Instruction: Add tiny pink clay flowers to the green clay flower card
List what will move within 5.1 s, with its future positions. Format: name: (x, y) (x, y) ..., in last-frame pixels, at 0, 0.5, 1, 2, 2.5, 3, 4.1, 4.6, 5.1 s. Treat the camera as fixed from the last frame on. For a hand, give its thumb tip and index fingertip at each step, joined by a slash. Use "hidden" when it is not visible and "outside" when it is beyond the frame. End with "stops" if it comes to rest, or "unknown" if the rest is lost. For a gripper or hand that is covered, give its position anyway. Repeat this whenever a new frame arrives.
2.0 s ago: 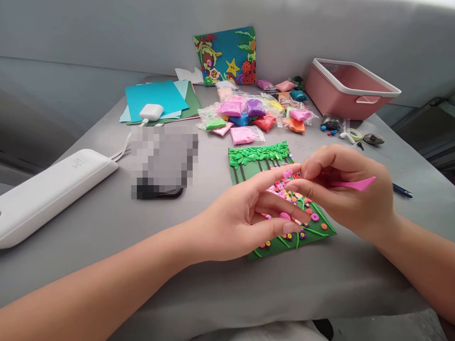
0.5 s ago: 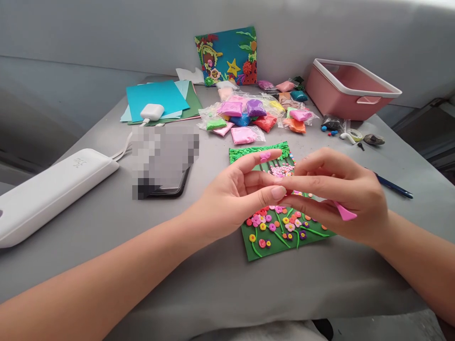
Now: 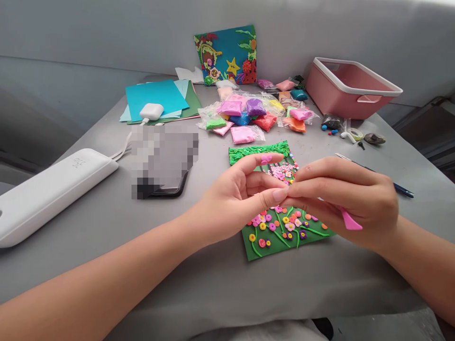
pink plastic sculpting tool: (346, 216) (350, 164) (352, 204) (361, 176) (354, 176) (351, 171) (346, 174) (347, 171) (374, 173)
tiny pink clay flower: (267, 159) (263, 160) (265, 161) (272, 163) (264, 159) (266, 153) (287, 170) (289, 171) (281, 179)
left hand: (299, 193)/(283, 160) (295, 190)/(281, 161) (297, 191)/(283, 164) (300, 208)/(293, 168) (297, 202)/(285, 164) (297, 201)/(274, 148) (307, 230)/(304, 160) (308, 234)/(300, 160) (312, 219)/(294, 178)
right hand: (287, 195)/(286, 199) (307, 151)/(307, 168) (288, 192)/(280, 193) (299, 175)/(305, 189) (298, 170)/(298, 184) (292, 182)/(295, 184) (289, 175)/(294, 188) (298, 169)/(303, 188) (354, 161)/(333, 177)

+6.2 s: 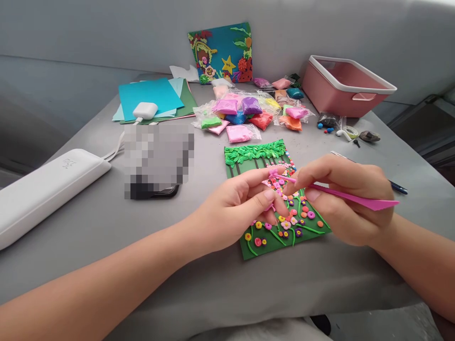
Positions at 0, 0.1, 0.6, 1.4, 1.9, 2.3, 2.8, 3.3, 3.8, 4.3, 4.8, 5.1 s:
pink plastic sculpting tool: (336, 193) (337, 193) (344, 174) (299, 227) (293, 229) (292, 230) (291, 231) (305, 220) (293, 218) (291, 212) (333, 186) (340, 214)
tiny pink clay flower: (274, 175) (274, 174) (277, 149) (250, 226) (252, 227) stops
small pink clay lump: (273, 206) (273, 205) hidden hidden hidden hidden hidden hidden hidden hidden hidden (270, 185)
left hand: (284, 191)/(291, 173) (283, 190)/(290, 172) (259, 169)/(271, 166) (240, 221)/(233, 206) (248, 211)/(236, 212) (249, 209)/(235, 212) (248, 222)/(233, 211) (249, 220)/(234, 212) (244, 224)/(228, 216) (244, 219)/(231, 212) (276, 164)/(267, 179) (289, 197)/(277, 165)
right hand: (310, 190)/(299, 200) (309, 189)/(299, 198) (313, 175)/(313, 169) (284, 230)/(276, 249) (282, 232)/(274, 249) (281, 232)/(274, 249) (280, 234)/(271, 249) (287, 223)/(288, 246) (278, 254)/(278, 248) (281, 237)/(266, 239) (350, 193)/(287, 154) (299, 185)/(271, 186)

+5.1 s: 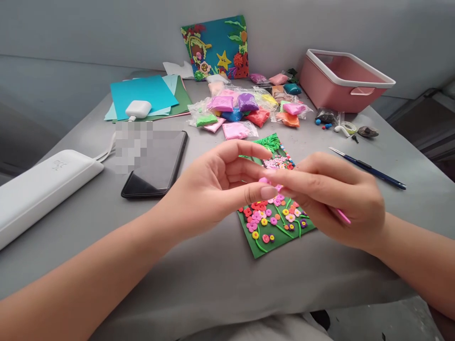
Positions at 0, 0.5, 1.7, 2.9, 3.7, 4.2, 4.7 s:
pink plastic sculpting tool: (338, 212) (339, 215) (341, 212) (351, 196) (356, 203) (354, 207) (337, 180)
small pink clay lump: (264, 183) (277, 193) (279, 186) (273, 202) (279, 190) hidden hidden
left hand: (284, 196)/(272, 163) (285, 206)/(279, 168) (288, 195)/(275, 177) (288, 196)/(285, 160) (289, 202)/(289, 164) (291, 217)/(301, 197) (278, 211)/(292, 207)
right hand: (295, 183)/(266, 184) (276, 196)/(277, 198) (281, 194)/(276, 189) (289, 184)/(289, 188) (286, 184)/(284, 191) (283, 182)/(278, 185) (274, 193)/(277, 174)

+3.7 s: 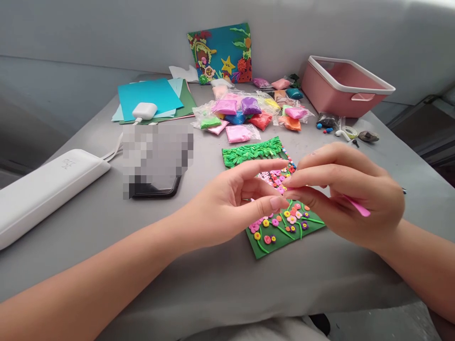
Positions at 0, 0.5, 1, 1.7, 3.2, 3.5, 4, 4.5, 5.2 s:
pink plastic sculpting tool: (355, 205) (353, 208) (337, 183) (350, 213) (349, 185) (347, 187) (349, 191) (347, 190) (350, 182)
tiny pink clay flower petals: hidden (282, 188) (280, 192) (255, 150) (260, 160) (262, 162) (265, 164) stops
left hand: (292, 203)/(291, 167) (293, 218)/(303, 199) (280, 212)/(294, 209) (288, 196)/(281, 151) (295, 206)/(287, 166) stops
right hand: (289, 186)/(287, 192) (286, 184)/(282, 187) (277, 194)/(280, 176) (286, 197)/(277, 196) (287, 180)/(295, 185) (285, 184)/(294, 190) (291, 185)/(294, 197) (289, 188)/(290, 195) (285, 190)/(285, 195)

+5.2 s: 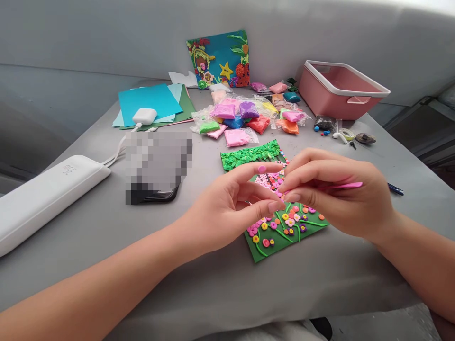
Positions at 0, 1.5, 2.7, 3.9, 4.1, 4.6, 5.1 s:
pink plastic sculpting tool: (343, 186) (349, 192) (349, 185) (334, 183) (332, 182) stops
tiny pink clay flower petals: (262, 170) (267, 175) (267, 176) (272, 182) (272, 184) (274, 188) (266, 173)
left hand: (290, 210)/(282, 171) (289, 214)/(287, 179) (287, 213)/(287, 180) (285, 215)/(285, 190) (285, 214)/(284, 191) (279, 213)/(285, 203) (291, 208)/(281, 181)
right hand: (281, 194)/(280, 199) (295, 176)/(286, 184) (289, 178)/(290, 182) (279, 184)/(283, 186) (279, 182)/(284, 188) (273, 187)/(281, 189) (281, 178)/(281, 182)

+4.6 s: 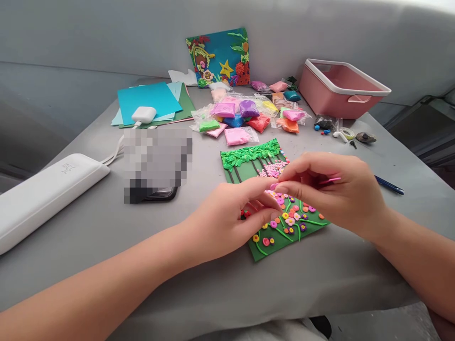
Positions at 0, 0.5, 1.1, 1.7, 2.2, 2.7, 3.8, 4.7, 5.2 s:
pink plastic sculpting tool: (330, 180) (331, 180) (323, 203) (331, 205) (350, 181) (342, 187) (340, 182) stops
tiny pink clay flower petals: (274, 187) (266, 172) (245, 155) (244, 151) (248, 154) (258, 162) (259, 163) stops
left hand: (279, 212)/(285, 202) (291, 207)/(281, 180) (287, 203)/(266, 156) (288, 198)/(266, 155) (285, 187)/(267, 160) (286, 196)/(277, 167) (287, 198)/(278, 167) (291, 202)/(279, 170) (289, 205)/(279, 170)
right hand: (273, 186)/(282, 188) (281, 177)/(281, 181) (281, 192)/(274, 200) (280, 196)/(273, 203) (299, 168)/(289, 171) (283, 181)/(282, 186) (289, 176)/(295, 190) (285, 183)/(284, 186) (285, 186)/(282, 191)

